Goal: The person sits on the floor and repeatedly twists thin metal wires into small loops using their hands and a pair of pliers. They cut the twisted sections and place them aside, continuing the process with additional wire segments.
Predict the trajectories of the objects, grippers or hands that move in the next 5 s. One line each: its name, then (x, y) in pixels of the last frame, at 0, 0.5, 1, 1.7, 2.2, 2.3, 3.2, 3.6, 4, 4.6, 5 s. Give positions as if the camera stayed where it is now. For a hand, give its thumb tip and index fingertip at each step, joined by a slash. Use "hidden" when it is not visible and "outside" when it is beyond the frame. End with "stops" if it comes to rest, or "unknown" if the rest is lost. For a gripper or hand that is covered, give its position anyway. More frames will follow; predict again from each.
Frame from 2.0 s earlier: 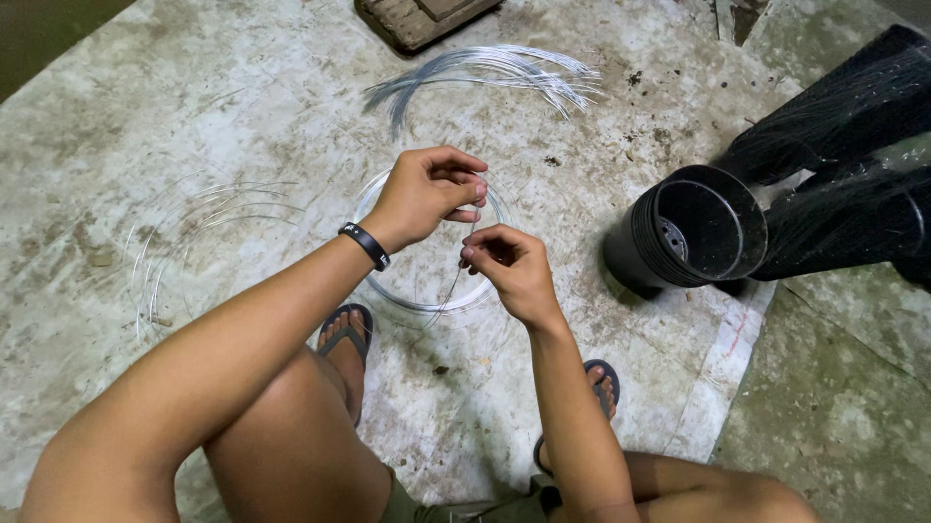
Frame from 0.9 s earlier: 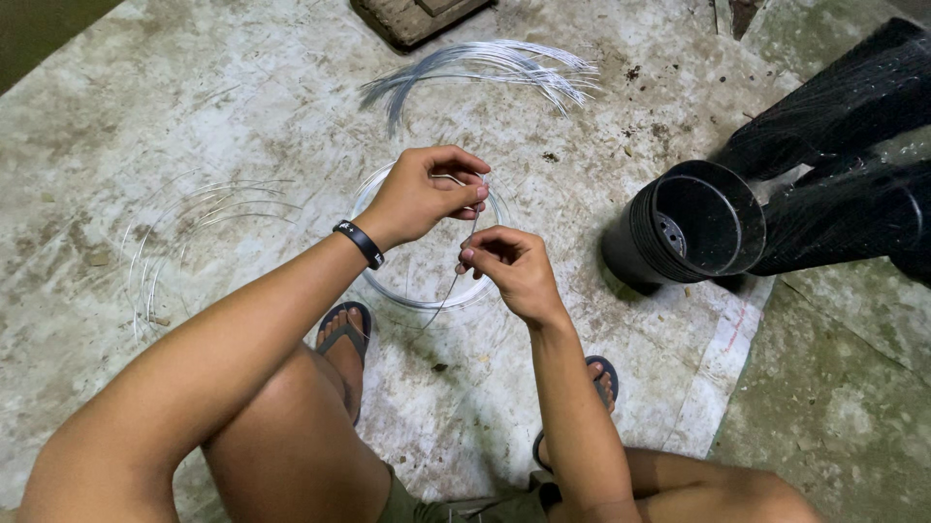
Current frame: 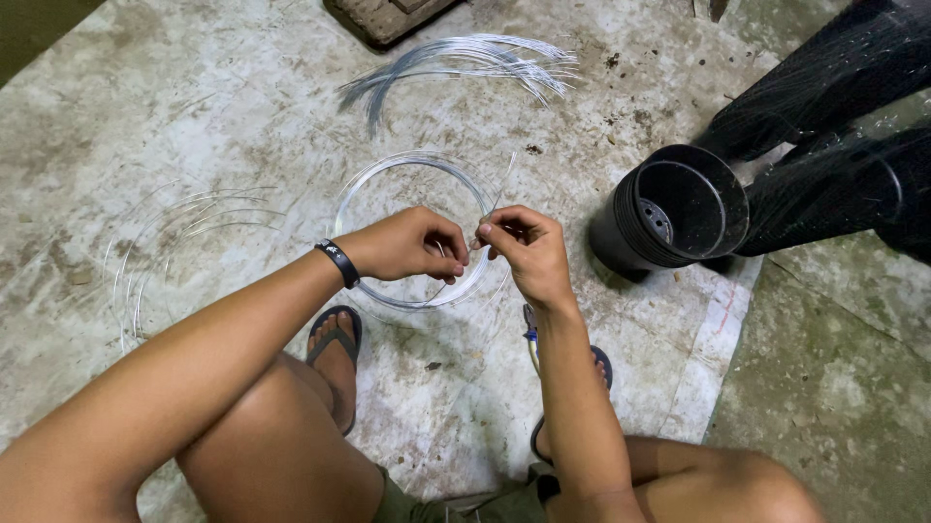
thin silver wire strand: (479, 237) (457, 247) (422, 252) (414, 254) (419, 248) (426, 244) (465, 246) (442, 221) (449, 201) (442, 209) (459, 255)
left hand: (462, 272)/(459, 270) (440, 268)/(440, 264) (420, 230)/(422, 235) (412, 227)/(415, 230) (417, 225)/(421, 225) (422, 225)/(428, 228) (452, 264)/(450, 270) (445, 209)/(443, 216) (448, 201)/(447, 204) (438, 207)/(442, 212) (438, 273)/(441, 280)
right hand: (483, 228)/(484, 225) (467, 230)/(466, 225) (417, 277)/(423, 269) (408, 282)/(406, 277) (411, 282)/(408, 280) (417, 278)/(414, 276) (482, 238)/(478, 227) (430, 267)/(432, 262) (426, 258)/(426, 253) (426, 268)/(424, 266) (471, 242)/(467, 242)

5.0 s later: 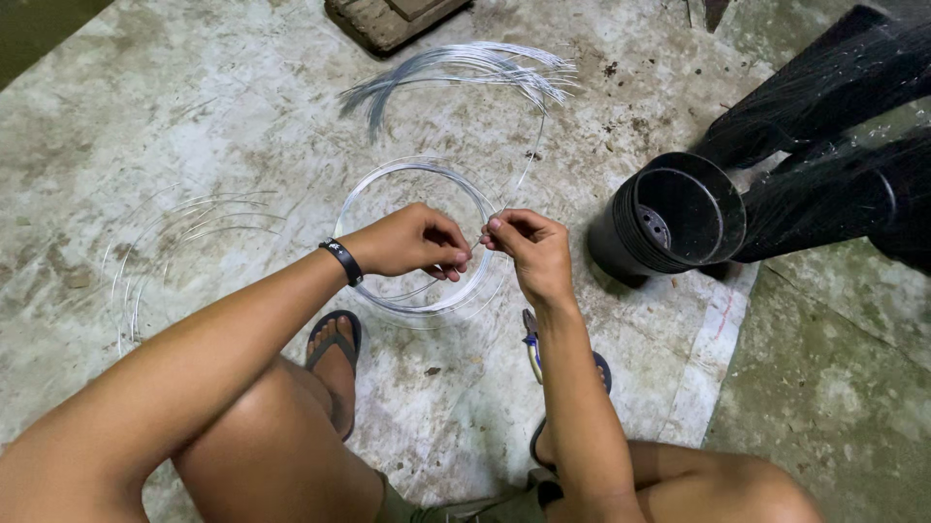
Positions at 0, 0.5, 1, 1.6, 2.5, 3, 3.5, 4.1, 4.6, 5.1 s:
thin silver wire strand: (484, 235) (488, 218) (448, 201) (447, 205) (469, 236) (461, 235) (455, 276) (448, 285) (473, 215) (471, 209)
left hand: (463, 253)/(465, 262) (474, 233)/(473, 239) (448, 203)/(445, 210) (442, 207)/(445, 212) (452, 246)/(448, 251) (447, 241)/(444, 246) (441, 282)/(439, 292) (441, 292)/(430, 297) (462, 210)/(445, 211) (462, 197)/(465, 202)
right hand: (496, 221)/(491, 221) (508, 208)/(502, 202) (423, 258)/(421, 253) (424, 266)/(420, 262) (487, 222)/(483, 221) (476, 228)/(473, 223) (467, 274)/(466, 263) (459, 296)/(458, 298) (486, 228)/(483, 230) (478, 227)/(474, 227)

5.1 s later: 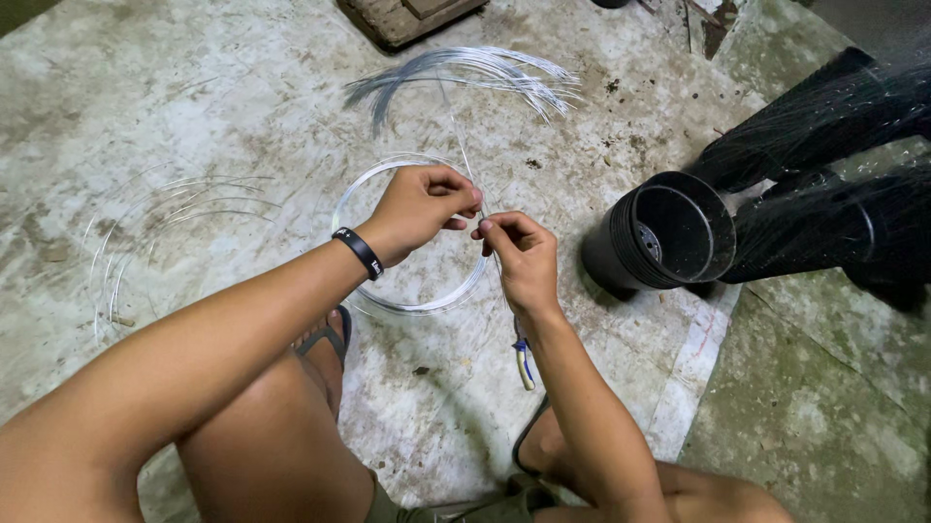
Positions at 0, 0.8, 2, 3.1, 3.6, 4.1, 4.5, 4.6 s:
thin silver wire strand: (480, 206) (446, 183) (460, 180) (449, 173) (448, 171) (449, 169) (440, 190) (441, 200)
left hand: (472, 193)/(475, 198) (435, 148)/(439, 153) (456, 160)/(457, 163) (446, 153)/(451, 156) (445, 159)/(449, 158) (452, 167)/(453, 163) (442, 190)/(446, 190) (441, 200)/(446, 200)
right hand: (486, 224)/(481, 224) (459, 248)/(455, 250) (472, 218)/(464, 214) (455, 233)/(454, 237) (450, 239)/(450, 243) (443, 240)/(442, 239) (498, 290)/(521, 282) (503, 349)/(537, 319)

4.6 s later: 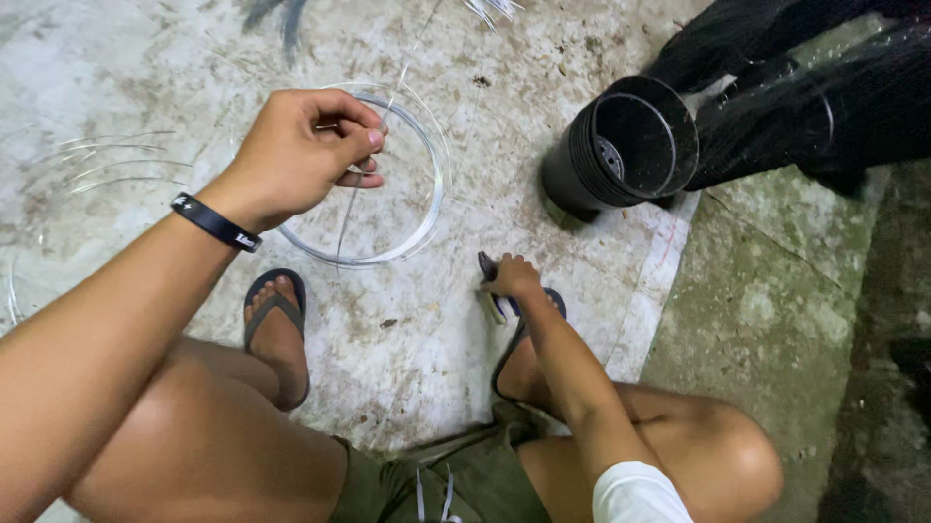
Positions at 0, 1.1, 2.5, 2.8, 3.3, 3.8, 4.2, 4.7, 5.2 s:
blue-handled pliers: (496, 283) (450, 202) (451, 190) (451, 193) (455, 199) (461, 195) (457, 183) (460, 181) (466, 174)
thin silver wire strand: (378, 138) (429, 178) (446, 185) (445, 188) (447, 195) (450, 192) (443, 177) (441, 174) (445, 164)
left hand: (379, 138)/(384, 137) (423, 184)/(425, 186) (440, 193)/(440, 199) (438, 195)/(437, 199) (441, 202)/(442, 204) (444, 198)/(446, 202) (432, 182)/(434, 182) (426, 182)/(428, 186) (432, 167)/(437, 162)
right hand: (471, 291)/(503, 255) (439, 202)/(427, 179) (430, 184)/(434, 149) (430, 185)/(429, 157) (426, 189)/(430, 174) (427, 186)/(438, 180) (430, 172)/(436, 167) (430, 172)/(440, 164) (439, 165)/(446, 159)

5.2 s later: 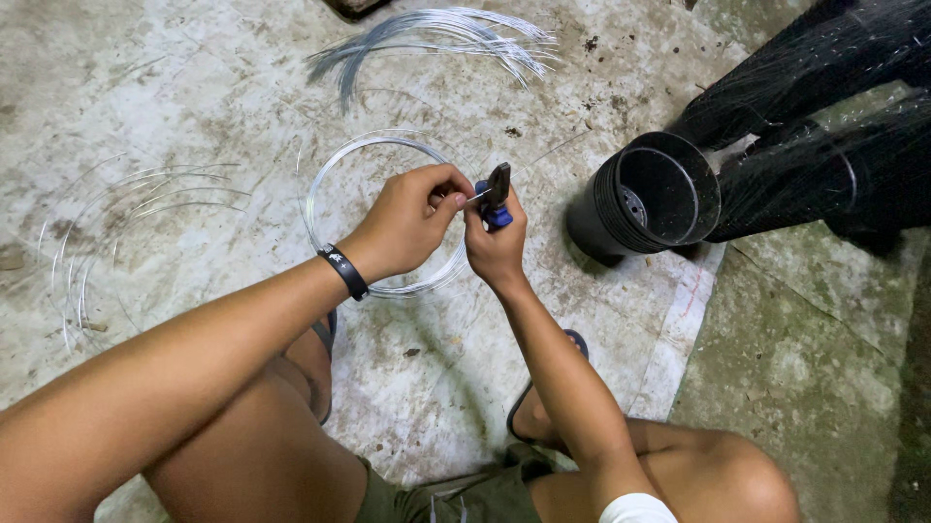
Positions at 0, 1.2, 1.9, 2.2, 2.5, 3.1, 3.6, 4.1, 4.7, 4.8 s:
blue-handled pliers: (495, 205) (500, 204) (491, 207) (456, 214) (451, 214) (443, 202) (439, 198) (433, 217) (478, 189) (491, 182)
thin silver wire strand: (474, 198) (476, 200) (475, 198) (446, 182) (455, 175) (443, 167) (433, 161) (397, 161) (438, 174) (430, 175)
left hand: (462, 199)/(467, 194) (435, 167)/(434, 163) (409, 164)/(413, 188) (436, 168)/(447, 155) (449, 189)/(452, 174) (438, 175)/(438, 172) (428, 168)/(430, 172) (398, 166)/(402, 181) (435, 189)/(438, 202) (429, 188)/(435, 203)
right hand: (468, 199)/(475, 194) (471, 194)/(480, 194) (462, 199)/(471, 198) (438, 214)/(448, 211) (432, 220)/(445, 201) (424, 207)/(441, 186) (443, 205)/(446, 190) (444, 240)/(436, 204) (464, 209)/(451, 155) (475, 202)/(463, 151)

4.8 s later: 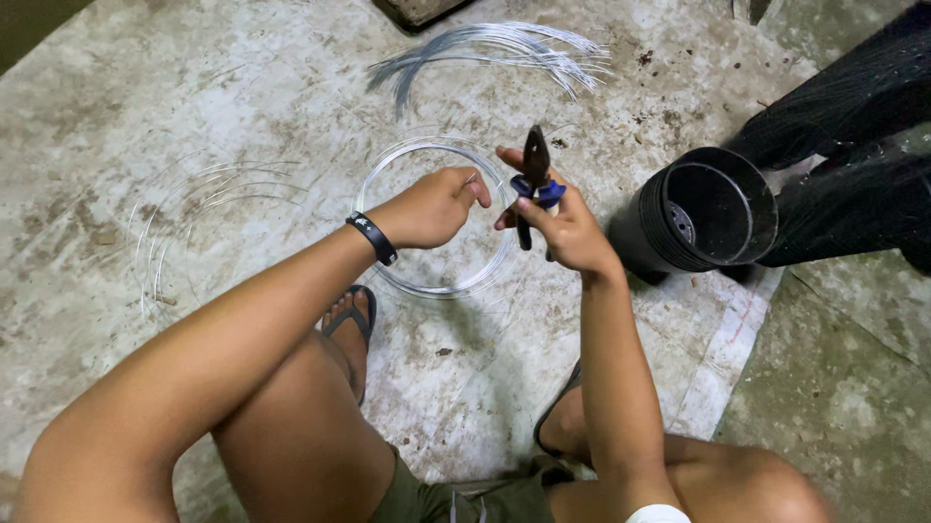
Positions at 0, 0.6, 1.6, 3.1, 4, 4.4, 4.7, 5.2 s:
blue-handled pliers: (535, 186) (580, 173) (554, 190) (560, 201) (578, 209) (562, 214) (547, 215) (531, 218)
thin silver wire strand: (477, 177) (327, 170) hidden (462, 159) (486, 186) (483, 209) (494, 206) (499, 212)
left hand: (475, 189)/(480, 204) (320, 198)/(335, 214) unknown
right hand: (518, 204)/(511, 155) (560, 183)/(559, 144) (535, 201)/(530, 159) (543, 216)/(535, 169) (560, 220)/(542, 188) (546, 228)/(526, 197) (532, 232)/(515, 199) (516, 235)/(504, 192)

